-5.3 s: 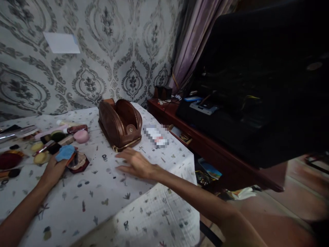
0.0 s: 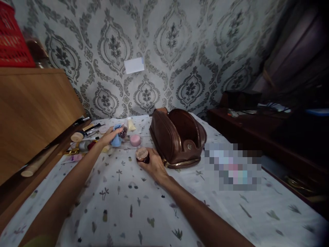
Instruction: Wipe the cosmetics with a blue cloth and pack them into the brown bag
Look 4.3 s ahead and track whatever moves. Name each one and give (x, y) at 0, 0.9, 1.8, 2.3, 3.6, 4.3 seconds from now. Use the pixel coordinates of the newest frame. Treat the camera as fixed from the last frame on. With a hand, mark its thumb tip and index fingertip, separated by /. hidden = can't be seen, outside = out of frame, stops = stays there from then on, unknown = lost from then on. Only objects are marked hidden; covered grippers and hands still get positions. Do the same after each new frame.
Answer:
blue cloth: (116, 139) (110, 150) (102, 140) (97, 135) (93, 150) (124, 160)
dark red bottle with white cap: (123, 132) (120, 149) stops
left hand: (123, 128)/(125, 129) (108, 149)/(113, 144) unknown

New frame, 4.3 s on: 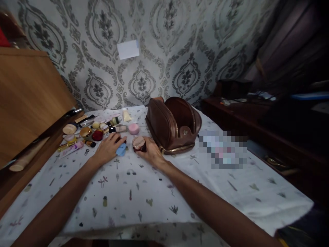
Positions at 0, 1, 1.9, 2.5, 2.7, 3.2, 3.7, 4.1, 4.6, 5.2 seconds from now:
blue cloth: (121, 149) (138, 146) (139, 144) (134, 145) (133, 144) (125, 137) (130, 143) (130, 148) (126, 146) (125, 143)
red jar with rose-gold lid: (139, 144) (140, 151) (141, 151) (140, 148) (139, 150) (133, 150) (132, 152) (138, 151) (133, 150) (133, 149)
left hand: (115, 146)/(125, 138) (137, 147)/(139, 136) (140, 148)/(136, 140) (137, 149)/(130, 141) (136, 149)/(127, 144) (123, 139)/(125, 138) (128, 140)/(132, 144) (133, 150)/(133, 152) (127, 150)/(130, 147) (126, 146)/(130, 141)
right hand: (137, 151)/(138, 139) (133, 157)/(134, 146) (134, 158)/(134, 149) (133, 158)/(138, 149) (133, 158)/(138, 149) (131, 158)/(132, 145) (129, 160)/(130, 147) (129, 158)/(132, 148) (129, 154)/(131, 146) (130, 155)/(131, 144)

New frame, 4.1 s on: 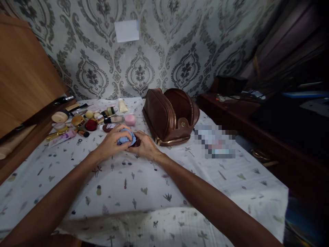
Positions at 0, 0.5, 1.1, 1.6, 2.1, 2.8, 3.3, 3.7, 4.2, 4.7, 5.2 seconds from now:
blue cloth: (127, 138) (122, 136) (122, 133) (115, 136) (121, 137) (116, 139) (114, 139) (122, 139) (117, 137) stops
red jar with rose-gold lid: (135, 142) (129, 140) (129, 140) (128, 138) (130, 139) (130, 137) (127, 140) (131, 141) (131, 139) (132, 139) (129, 138)
left hand: (130, 140)/(130, 142) (124, 140)/(126, 137) (122, 136)/(127, 131) (120, 136)/(113, 141) (127, 137)/(127, 139) (122, 143)/(123, 143) (120, 135)/(123, 134) (125, 138)/(129, 137) (122, 137)/(118, 141) (123, 133)/(124, 132) (123, 133)/(125, 132)
right hand: (125, 149)/(128, 139) (126, 145)/(127, 137) (126, 145)/(128, 135) (126, 146)/(128, 134) (126, 145)/(128, 136) (127, 142)/(129, 136) (125, 149)/(126, 134) (125, 147)/(127, 136) (126, 148)/(128, 131) (128, 141)/(130, 129) (131, 141)/(129, 129)

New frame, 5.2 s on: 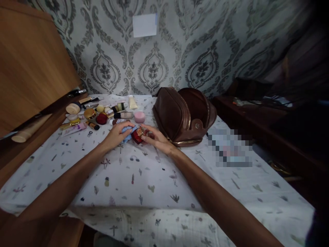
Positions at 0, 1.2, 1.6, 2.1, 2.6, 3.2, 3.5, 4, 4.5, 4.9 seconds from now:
blue cloth: (129, 132) (132, 133) (133, 133) (132, 132) (134, 131) (132, 133) (133, 130) (134, 133) (135, 129) (131, 130)
left hand: (133, 129)/(135, 128) (139, 137)/(140, 127) (140, 139)/(142, 129) (138, 135)/(139, 129) (139, 141)/(141, 127) (140, 138)/(141, 129) (140, 136)/(141, 129) (137, 137)/(143, 130) (134, 133)/(139, 127) (134, 133)/(131, 132)
right hand: (141, 137)/(139, 126) (142, 136)/(144, 126) (144, 132)/(145, 134) (143, 135)/(143, 125) (143, 135)/(145, 124) (143, 134)/(143, 129) stops

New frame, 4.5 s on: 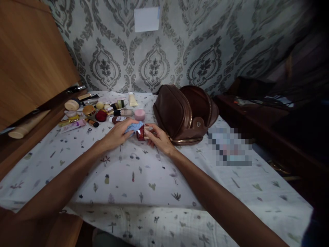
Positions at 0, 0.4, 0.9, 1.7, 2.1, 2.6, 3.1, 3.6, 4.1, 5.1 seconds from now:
left hand: (134, 131)/(139, 125) (134, 131)/(131, 130) (134, 127)/(133, 125) (134, 128)/(137, 125) (136, 129)/(138, 127) (136, 130)/(139, 127) (138, 132)/(141, 128) (138, 132)/(141, 129) (139, 134)/(144, 133) (136, 130)/(141, 128)
right hand: (144, 131)/(144, 126) (144, 131)/(143, 125) (142, 136)/(142, 124) (140, 139)/(140, 126) (142, 133)/(145, 131) (142, 136)/(142, 126) (144, 131)/(145, 132) (144, 133)/(145, 126) (145, 128)/(145, 129) (150, 124)/(149, 133)

